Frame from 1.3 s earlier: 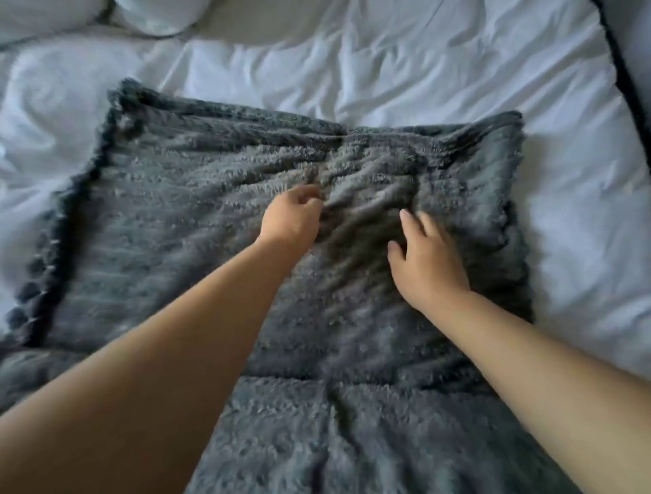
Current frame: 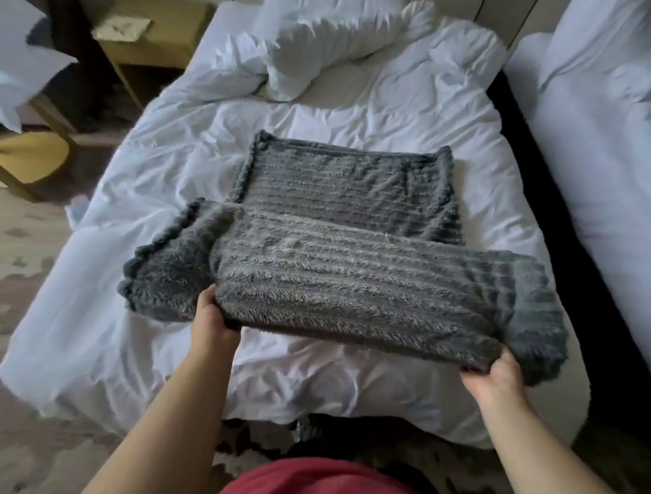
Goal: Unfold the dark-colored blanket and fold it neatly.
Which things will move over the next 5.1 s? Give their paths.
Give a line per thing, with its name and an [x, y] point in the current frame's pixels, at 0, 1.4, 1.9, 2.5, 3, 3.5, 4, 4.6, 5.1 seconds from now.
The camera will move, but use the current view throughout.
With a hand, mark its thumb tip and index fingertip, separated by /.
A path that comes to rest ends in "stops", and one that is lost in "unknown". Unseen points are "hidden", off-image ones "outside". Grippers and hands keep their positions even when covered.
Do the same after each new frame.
dark gray ribbed blanket: [346, 265] [354, 287] [352, 279] [349, 268] [316, 258] [289, 260] [347, 268] [350, 274] [356, 276]
left hand: [224, 281]/[233, 274] [266, 292]/[261, 287] [280, 317]/[266, 296] [272, 272]/[266, 252] [250, 256]/[249, 239] [260, 268]/[257, 252] [270, 259]/[269, 232] [397, 286]/[384, 261] [397, 285]/[383, 262]
right hand: [488, 338]/[477, 326] [432, 316]/[441, 301] [422, 330]/[424, 322] [361, 285]/[361, 269] [266, 265]/[277, 248] [279, 275]/[289, 258] [292, 266]/[296, 246] [435, 283]/[440, 264] [427, 286]/[433, 272]

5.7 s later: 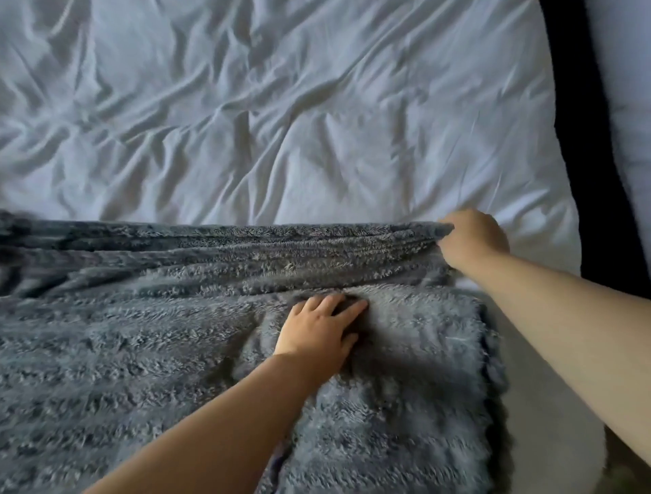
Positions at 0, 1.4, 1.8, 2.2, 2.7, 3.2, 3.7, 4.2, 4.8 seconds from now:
dark gray ribbed blanket: [224, 346] [228, 407] [216, 426] [177, 417] [125, 411] [97, 438] [97, 466] [140, 448] [184, 425]
left hand: [357, 326]/[367, 290] [199, 302]/[210, 296] [164, 316]/[171, 306] [72, 290]/[73, 293] [32, 256]/[41, 268] outside outside outside [63, 367]/[78, 319]
right hand: [453, 240]/[441, 240] [366, 350]/[352, 332] [226, 337]/[219, 329] [188, 334]/[187, 306] [74, 311]/[58, 296] [113, 337]/[113, 310] [163, 399]/[163, 360] [177, 449]/[182, 378] [343, 274]/[343, 288]

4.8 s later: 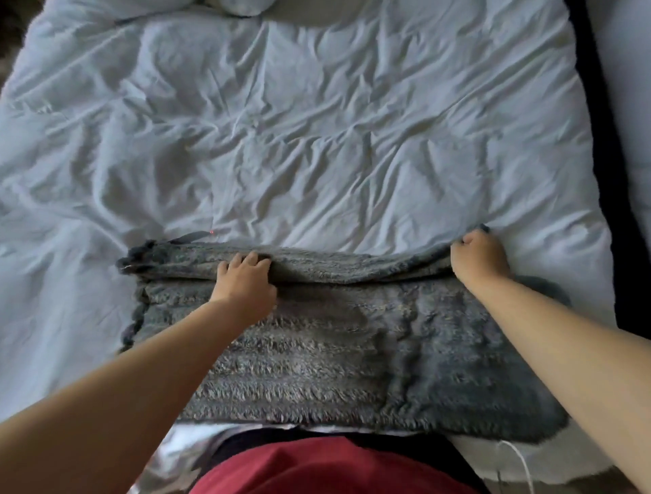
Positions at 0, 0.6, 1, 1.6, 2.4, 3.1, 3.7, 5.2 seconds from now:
dark gray ribbed blanket: [346, 336] [357, 338] [367, 346] [360, 330] [374, 347] [310, 343] [298, 347] [310, 324]
left hand: [269, 285]/[269, 257] [411, 301]/[425, 270] [451, 318]/[461, 286] [421, 320]/[443, 296] [433, 346]/[435, 312] [411, 339]/[414, 320] [345, 276]/[337, 240] [384, 313]/[356, 273]
right hand: [464, 243]/[461, 254] [512, 322]/[514, 321] [563, 327]/[558, 330] [523, 313]/[529, 325] [533, 341]/[540, 354] [480, 325]/[493, 330] [317, 316]/[325, 316] [432, 279]/[428, 243]

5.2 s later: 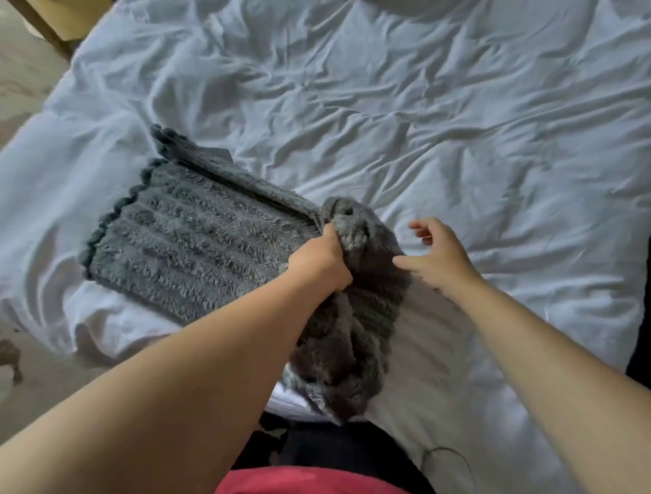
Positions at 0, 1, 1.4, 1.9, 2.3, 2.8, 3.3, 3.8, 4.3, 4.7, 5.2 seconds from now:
dark gray ribbed blanket: [264, 255] [249, 265] [235, 262] [247, 262] [254, 264] [261, 268] [263, 269] [269, 289] [249, 273] [184, 240] [99, 203]
left hand: [338, 276]/[329, 232] [242, 301]/[250, 285] [370, 333]/[324, 295] [289, 313]/[289, 283] [287, 327]/[282, 288] [282, 241]/[287, 229] [329, 220]/[297, 224] [316, 271]/[284, 222] [283, 258]/[276, 233] [187, 222]/[197, 225] [47, 167]/[63, 184]
right hand: [395, 258]/[407, 225] [337, 226]/[351, 240] [332, 230]/[352, 240] [342, 224]/[354, 239] [341, 224]/[341, 222] [344, 227]/[344, 234] [348, 224]/[344, 232] [390, 234]/[397, 239] [326, 278]/[320, 281] [160, 180]/[242, 166] [61, 164]/[69, 174]

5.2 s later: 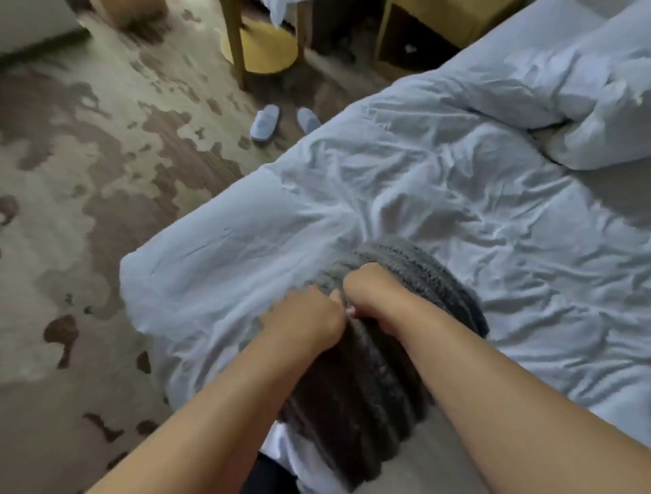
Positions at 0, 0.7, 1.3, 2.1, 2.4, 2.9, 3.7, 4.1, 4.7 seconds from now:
dark gray ribbed blanket: [371, 351] [356, 344] [348, 331] [348, 323] [347, 339] [368, 342] [370, 331] [372, 329] [371, 347]
left hand: [331, 289]/[316, 293] [307, 329]/[295, 309] [306, 315]/[294, 299] [308, 313]/[293, 296] [307, 310]/[293, 296] [366, 253]/[344, 241] [373, 277]/[357, 261] [373, 274]/[359, 260] [377, 293]/[381, 259]
right hand: [352, 298]/[348, 305] [366, 280]/[364, 257] [356, 273]/[358, 254] [354, 270]/[356, 254] [355, 265]/[357, 251] [449, 328]/[473, 342] [415, 326]/[435, 344] [417, 326]/[434, 342] [429, 336]/[461, 344]

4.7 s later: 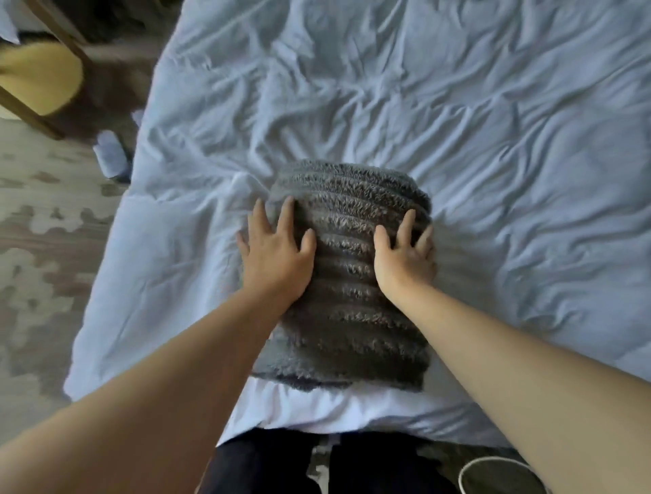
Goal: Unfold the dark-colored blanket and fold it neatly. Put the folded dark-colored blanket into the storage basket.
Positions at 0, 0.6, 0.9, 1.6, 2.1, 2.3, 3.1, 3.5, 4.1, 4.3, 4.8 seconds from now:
dark gray ribbed blanket: [341, 275] [333, 254] [328, 261] [344, 274] [352, 270] [350, 268] hidden hidden hidden hidden outside
left hand: [307, 225]/[288, 192] [295, 272]/[283, 241] [293, 271]/[282, 240] [312, 249]/[308, 260] [318, 248]/[314, 262] [314, 243]/[310, 253] unknown
right hand: [381, 226]/[412, 210] [344, 269]/[379, 258] [346, 272]/[384, 254] [391, 269]/[412, 257] [398, 267]/[387, 277] [405, 257]/[389, 269] unknown

